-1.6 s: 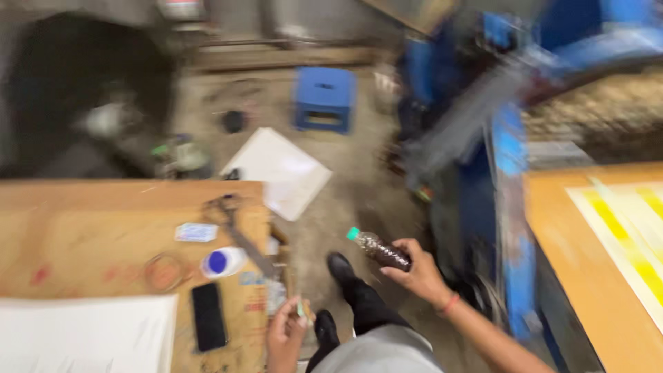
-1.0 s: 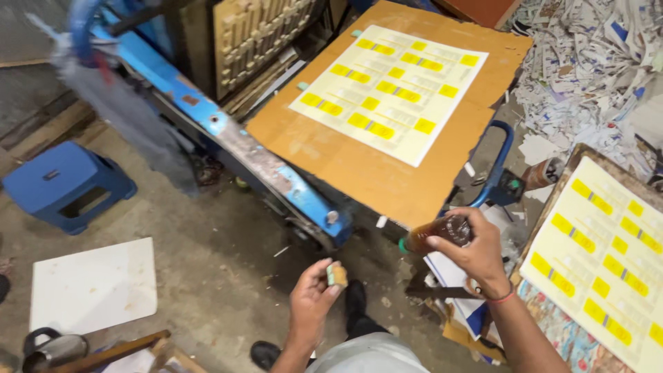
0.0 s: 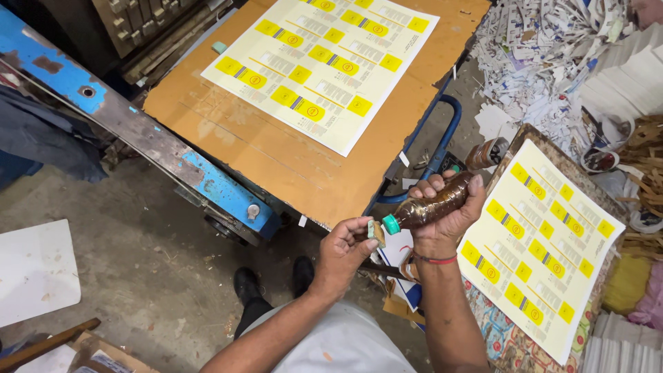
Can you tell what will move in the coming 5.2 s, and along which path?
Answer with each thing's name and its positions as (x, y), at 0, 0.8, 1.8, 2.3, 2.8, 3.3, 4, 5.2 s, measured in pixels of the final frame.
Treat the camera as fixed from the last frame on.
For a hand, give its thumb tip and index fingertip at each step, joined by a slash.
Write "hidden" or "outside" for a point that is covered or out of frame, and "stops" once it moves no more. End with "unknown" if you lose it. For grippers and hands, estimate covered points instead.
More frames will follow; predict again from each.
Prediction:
brown glue bottle with green cap: (430, 205) (426, 211) (440, 249) (442, 258) (437, 267) (484, 322) hidden hidden
small green foam block: (376, 232) (373, 234) (373, 235) (373, 236) (359, 230) (345, 218) (265, 199) (227, 111)
left hand: (374, 243)/(370, 221) (372, 242)/(368, 222) (368, 252)/(370, 228) (365, 251)/(369, 228) (351, 236)/(355, 215) (336, 221)/(345, 203) (267, 207)/(258, 197) (230, 118)/(223, 108)
right hand: (481, 179)/(450, 176) (479, 187)/(451, 181) (472, 261)/(467, 225) (464, 271)/(465, 234) (441, 277)/(451, 244) (468, 324)/(489, 308) (450, 256)/(462, 243) (267, 114)/(251, 103)

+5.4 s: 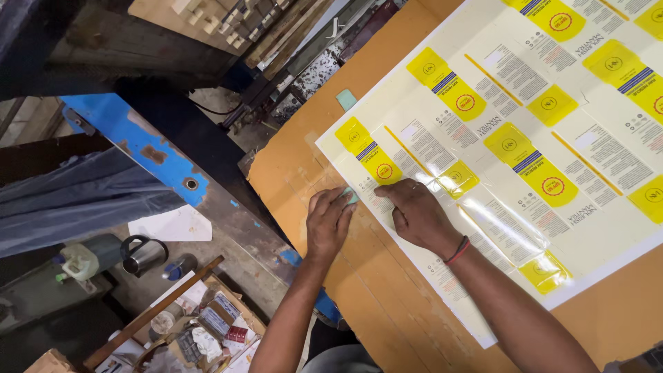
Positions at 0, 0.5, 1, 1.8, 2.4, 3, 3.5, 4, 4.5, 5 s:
small green foam block: (351, 196) (349, 216) (343, 190) (345, 197) stops
left hand: (354, 207)/(348, 195) (350, 224)/(350, 216) (345, 199)/(343, 189) (349, 204)/(344, 195) (351, 205)/(348, 197) (354, 208)/(351, 202) (351, 208)/(349, 199) (348, 209)/(349, 200) (342, 209)/(338, 196) (344, 211)/(350, 201)
right hand: (401, 208)/(380, 191) (399, 208)/(380, 191) (399, 208)/(379, 190) (397, 208)/(380, 191) (396, 208)/(379, 191) (397, 210)/(380, 192) (395, 209)/(379, 191) (394, 209)/(378, 191) (442, 171)/(445, 154) (446, 166)/(449, 151)

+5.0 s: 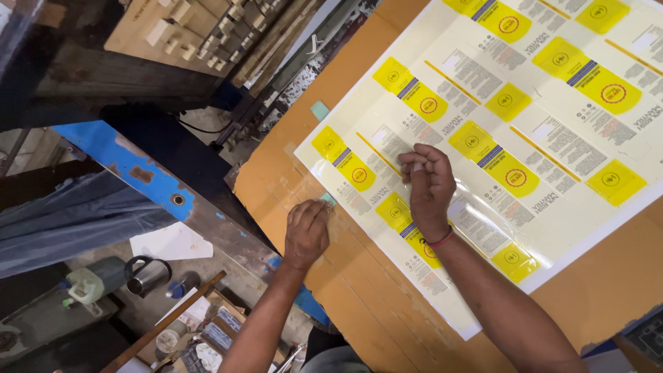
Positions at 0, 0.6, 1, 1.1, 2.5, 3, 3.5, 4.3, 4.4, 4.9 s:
small green foam block: (327, 200) (332, 197) (331, 197) (332, 197) (334, 198) (332, 199) (337, 211) (342, 213) stops
large yellow and cream printed sheet: (487, 151) (487, 151) (487, 151) (487, 151) (487, 151) (487, 151) (487, 151) (487, 151) (487, 151) (506, 139)
left hand: (323, 215)/(327, 205) (320, 213)/(328, 202) (319, 210)/(327, 202) (318, 212)/(327, 201) (323, 219)/(331, 204) (321, 216)/(330, 203) (326, 217)/(329, 199) (398, 302)/(382, 283) (412, 304)/(387, 280) (425, 280)/(415, 265)
right hand: (416, 164)/(417, 149) (414, 161)/(415, 143) (411, 160)/(410, 143) (408, 159)/(408, 142) (474, 136)/(467, 126) (465, 138)/(459, 128) (477, 249)/(483, 242) (628, 234)/(624, 219) outside outside

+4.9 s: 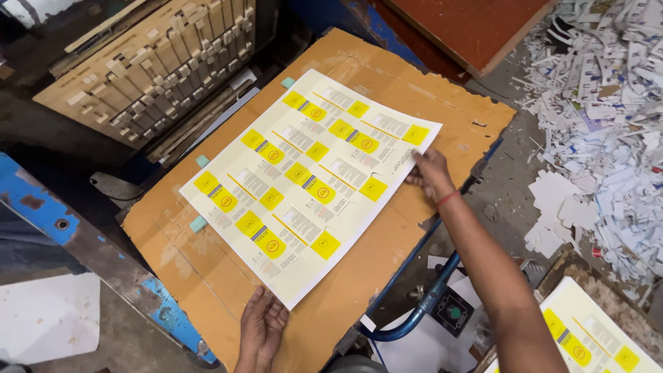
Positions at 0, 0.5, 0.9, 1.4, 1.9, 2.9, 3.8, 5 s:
large yellow and cream printed sheet: (309, 181) (305, 182) (301, 188) (302, 191) (309, 186) (322, 186) stops
yellow and cream die-cut carton blank: hidden hidden (367, 126) (369, 128) (372, 142) (414, 103) (307, 259) (235, 297)
left hand: (267, 294)/(266, 286) (268, 279)/(262, 267) (259, 273)/(251, 260) (255, 274)/(245, 260) (291, 262)/(274, 241) (343, 215)/(332, 195) (276, 286)/(277, 273) (195, 340)/(192, 326)
right hand: (415, 152)/(414, 152) (403, 158)/(434, 131) (407, 137)/(412, 121) (413, 139)/(414, 131) (426, 137)/(427, 127) (452, 98)/(454, 96) (364, 258)/(364, 249) (308, 339)/(309, 329)

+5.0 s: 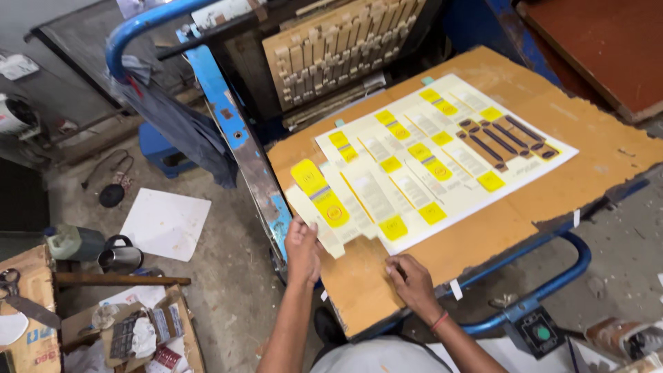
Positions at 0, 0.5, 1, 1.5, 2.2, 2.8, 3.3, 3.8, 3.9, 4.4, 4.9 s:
yellow and cream die-cut carton blank: (347, 209) (359, 210) (379, 209) (374, 174) (337, 154) (319, 133) (380, 255) (387, 275) (386, 272) (394, 269) (393, 271)
left hand: (313, 224)/(313, 215) (325, 227)/(325, 217) (350, 230)/(348, 232) (346, 206)/(350, 200) (320, 188)/(321, 178) (306, 169)/(306, 162) (341, 259)/(343, 249) (356, 257)/(357, 245) (356, 256)/(356, 243) (363, 265)/(362, 241) (364, 265)/(361, 266)
right hand: (389, 269)/(391, 262) (397, 260)/(394, 254) (418, 228)/(412, 210) (437, 218)/(438, 214) (419, 256)/(418, 247) (412, 258)/(414, 251) (422, 236)/(415, 221) (416, 260)/(412, 237) (406, 260)/(400, 240) (405, 260)/(411, 252) (403, 260)/(400, 234)

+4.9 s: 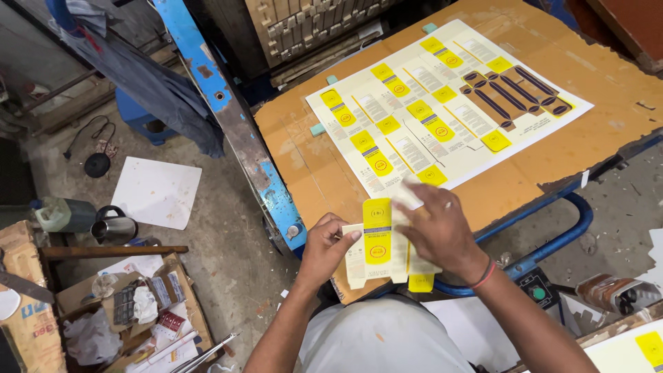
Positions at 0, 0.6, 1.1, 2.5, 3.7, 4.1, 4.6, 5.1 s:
yellow and cream die-cut carton blank: (390, 240) (394, 254) (383, 258) (363, 226) (384, 246) (394, 251) (396, 255) (401, 256)
left hand: (359, 234)/(355, 235) (366, 246)/(364, 237) (373, 246)/(373, 234) (305, 224)/(271, 194) (362, 246)/(365, 230) (362, 237)/(369, 223) (370, 242)/(364, 234) (386, 247)/(391, 224)
right hand: (399, 230)/(396, 202) (393, 239)/(389, 211) (390, 242)/(385, 228) (419, 228)/(410, 217) (399, 236)/(396, 222) (396, 235)/(398, 198) (392, 238)/(392, 214) (398, 238)/(402, 212)

